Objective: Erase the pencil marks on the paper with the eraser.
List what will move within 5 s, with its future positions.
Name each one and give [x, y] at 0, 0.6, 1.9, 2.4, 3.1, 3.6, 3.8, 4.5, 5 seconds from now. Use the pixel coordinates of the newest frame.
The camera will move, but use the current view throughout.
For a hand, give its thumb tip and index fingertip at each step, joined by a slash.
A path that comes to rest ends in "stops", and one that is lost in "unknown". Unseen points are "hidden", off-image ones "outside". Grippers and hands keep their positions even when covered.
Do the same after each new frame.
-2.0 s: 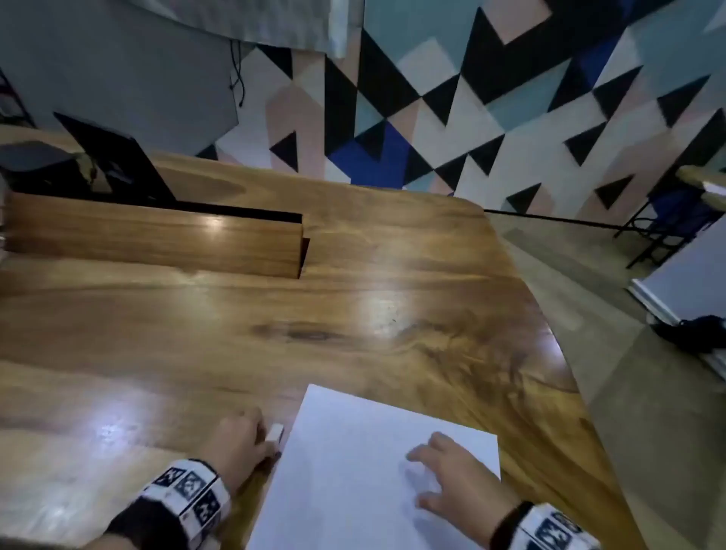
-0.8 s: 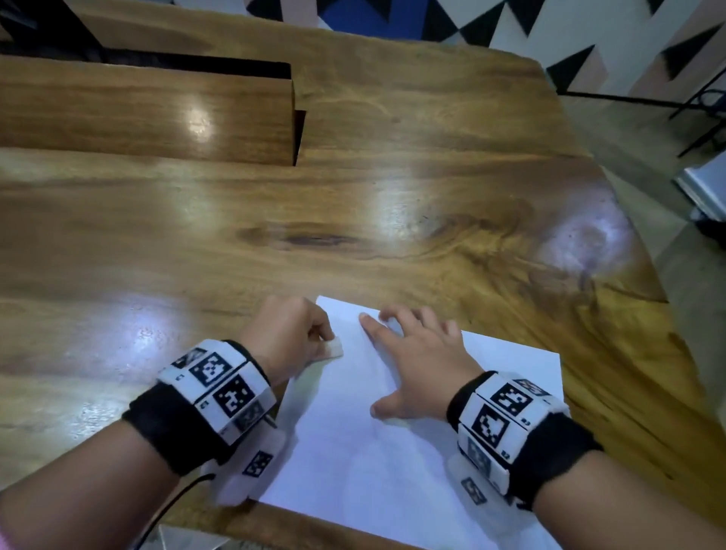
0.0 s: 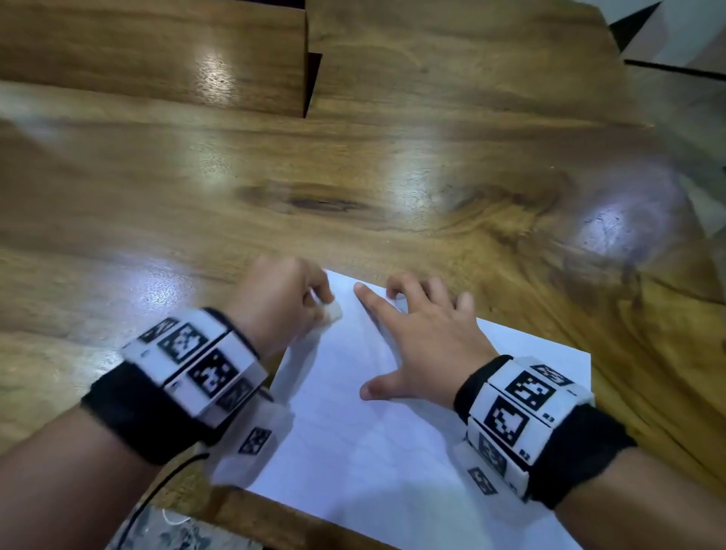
small white eraser: [331, 312] [331, 316] [322, 333] [332, 340] [347, 287] [353, 339] [350, 290] [361, 299] [350, 375]
left hand: [333, 313]/[333, 303] [329, 310]/[335, 305] [322, 334]/[324, 327] [336, 336]/[337, 329] [349, 287]/[347, 284] [356, 335]/[353, 331] [353, 290]/[348, 288] [361, 294]/[358, 290] [349, 365]/[347, 363]
right hand: [355, 392]/[355, 281] [355, 392]/[355, 281] [355, 393]/[361, 276] [354, 393]/[361, 277] [379, 360]/[351, 277] stops

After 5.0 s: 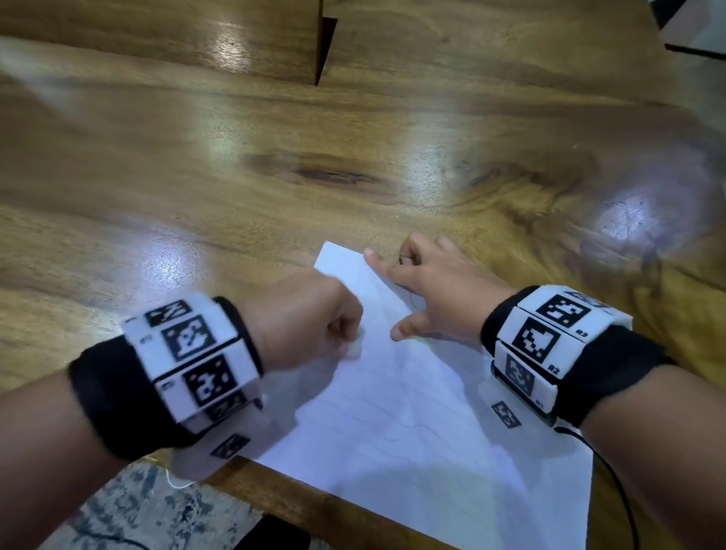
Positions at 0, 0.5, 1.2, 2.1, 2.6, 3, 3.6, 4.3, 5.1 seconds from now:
small white eraser: [352, 348] [341, 333] [327, 376] [347, 321] [333, 353] [321, 372] [310, 348] [331, 317] [306, 378]
left hand: [351, 338]/[350, 336] [333, 318]/[342, 323] [327, 356]/[331, 363] [350, 311]/[348, 309] [332, 348]/[325, 352] [328, 355]/[328, 351] [309, 339]/[303, 346] [337, 310]/[328, 305] [316, 378]/[296, 381]
right hand: [382, 332]/[359, 246] [384, 332]/[361, 246] [383, 330]/[360, 245] [382, 330]/[359, 245] [383, 329]/[360, 244] [375, 363]/[352, 270] stops

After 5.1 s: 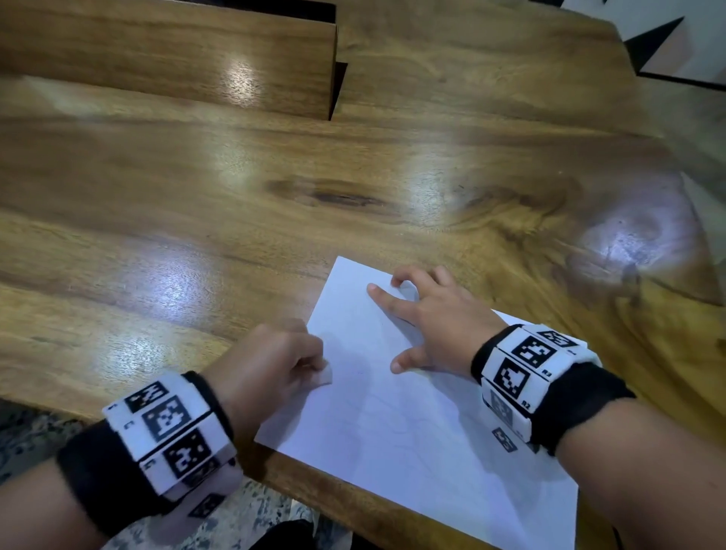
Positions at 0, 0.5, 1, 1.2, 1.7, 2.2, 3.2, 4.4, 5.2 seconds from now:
small white eraser: [322, 375] [316, 410] [338, 432] [364, 368] [360, 419] [361, 446] [348, 401] [376, 304] [392, 313]
left hand: [331, 375]/[314, 377] [325, 408]/[308, 404] [345, 423]/[335, 424] [374, 361]/[362, 360] [364, 414]/[353, 420] [360, 433]/[363, 442] [352, 402]/[338, 409] [374, 299]/[376, 294] [388, 301]/[391, 299]
right hand: [383, 363]/[364, 280] [383, 363]/[364, 280] [383, 363]/[364, 280] [383, 363]/[364, 280] [383, 363]/[364, 280] [383, 363]/[364, 280] [383, 362]/[364, 280] [418, 374]/[405, 287] [415, 372]/[407, 286]

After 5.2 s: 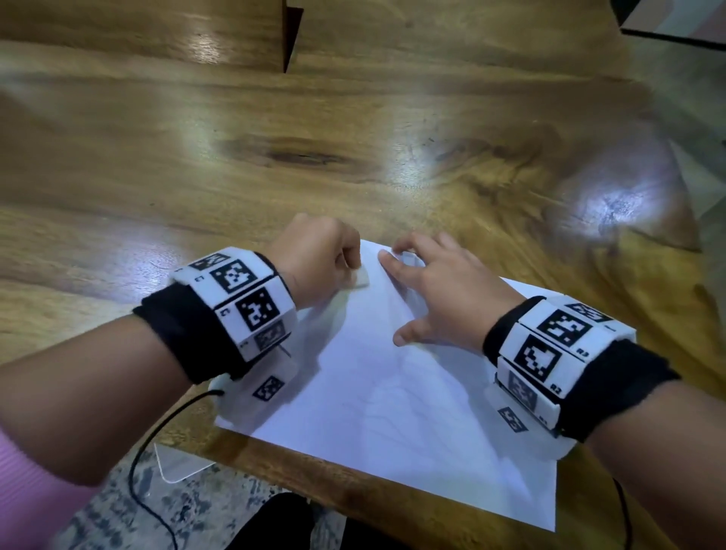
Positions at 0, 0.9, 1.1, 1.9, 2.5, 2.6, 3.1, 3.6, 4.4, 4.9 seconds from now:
small white eraser: [357, 277] [368, 267] [369, 266] [348, 257] [378, 335] [368, 290] [371, 264] [391, 337] [363, 367] [346, 386]
left hand: [352, 264]/[356, 262] [368, 257]/[366, 255] [366, 254]/[368, 253] [354, 249]/[350, 245] [387, 321]/[374, 325] [373, 282]/[365, 282] [367, 249]/[364, 252] [397, 324]/[389, 327] [373, 359]/[361, 361] [352, 374]/[341, 378]
right hand: [384, 338]/[373, 248] [385, 339]/[373, 247] [385, 337]/[374, 248] [385, 338]/[374, 249] [395, 359]/[376, 248] [395, 360]/[376, 249] [394, 360]/[375, 249] [393, 359]/[376, 247] [387, 365]/[378, 247] [388, 366]/[379, 248]

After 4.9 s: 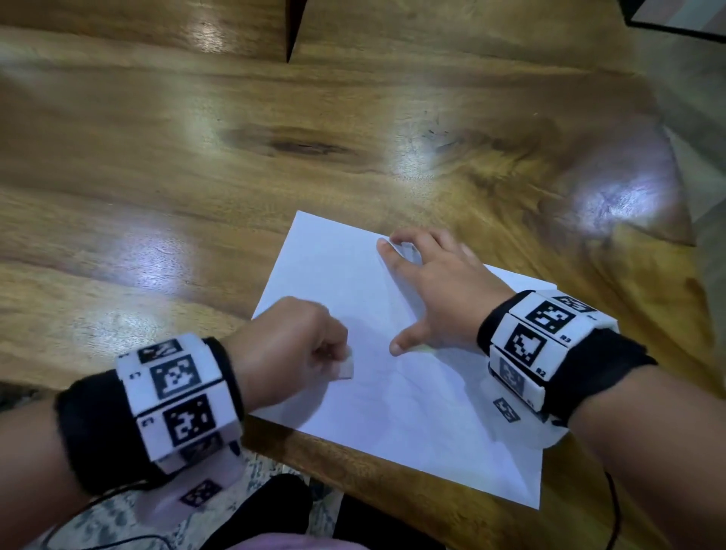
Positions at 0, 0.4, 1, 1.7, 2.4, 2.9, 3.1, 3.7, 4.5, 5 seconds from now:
small white eraser: [343, 369] [360, 366] [380, 357] [372, 329] [374, 396] [343, 352] [346, 407] [362, 345] [385, 368] [419, 435]
left hand: [348, 357]/[338, 361] [355, 353]/[358, 358] [386, 341]/[377, 347] [380, 317]/[370, 317] [382, 383]/[374, 385] [353, 359]/[337, 359] [355, 409]/[341, 411] [373, 339]/[357, 340] [386, 360]/[374, 369] [405, 436]/[404, 447]
right hand: [384, 351]/[377, 237] [384, 350]/[377, 236] [382, 348]/[377, 235] [387, 320]/[373, 235] stops

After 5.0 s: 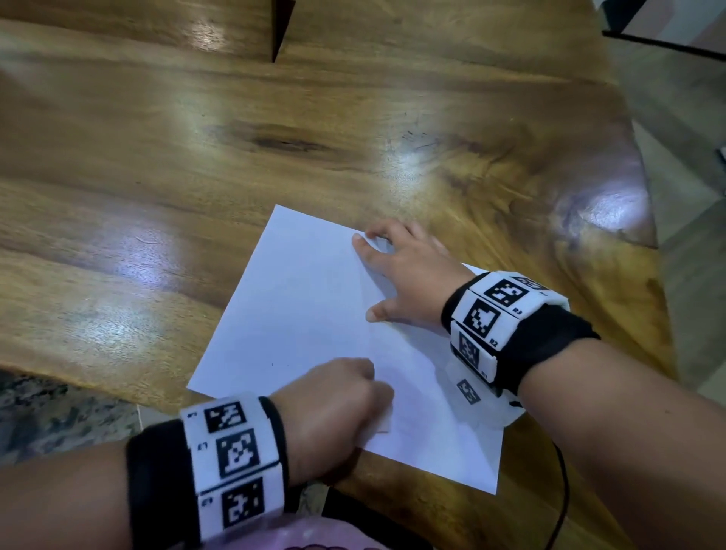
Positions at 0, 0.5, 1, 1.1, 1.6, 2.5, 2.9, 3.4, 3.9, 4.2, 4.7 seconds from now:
small white eraser: [382, 422] [373, 370] [342, 338] [342, 350] [347, 419] [346, 242] [355, 238] [354, 234] [372, 255] [370, 244] [368, 244]
left hand: [369, 423]/[368, 433] [364, 365]/[359, 373] [345, 342]/[334, 348] [339, 351]/[327, 359] [332, 414]/[336, 423] [346, 239]/[343, 234] [355, 237]/[351, 237] [351, 228]/[349, 230] [371, 248]/[367, 250] [370, 234]/[367, 239] [372, 237]/[371, 233]
right hand: [360, 312]/[352, 231] [360, 313]/[352, 231] [359, 312]/[351, 230] [359, 312]/[351, 230] [359, 311]/[350, 228] [390, 342]/[390, 247] [390, 340]/[391, 246] [390, 342]/[390, 245] [389, 345]/[395, 243] [390, 343]/[395, 243] [390, 349]/[385, 243]

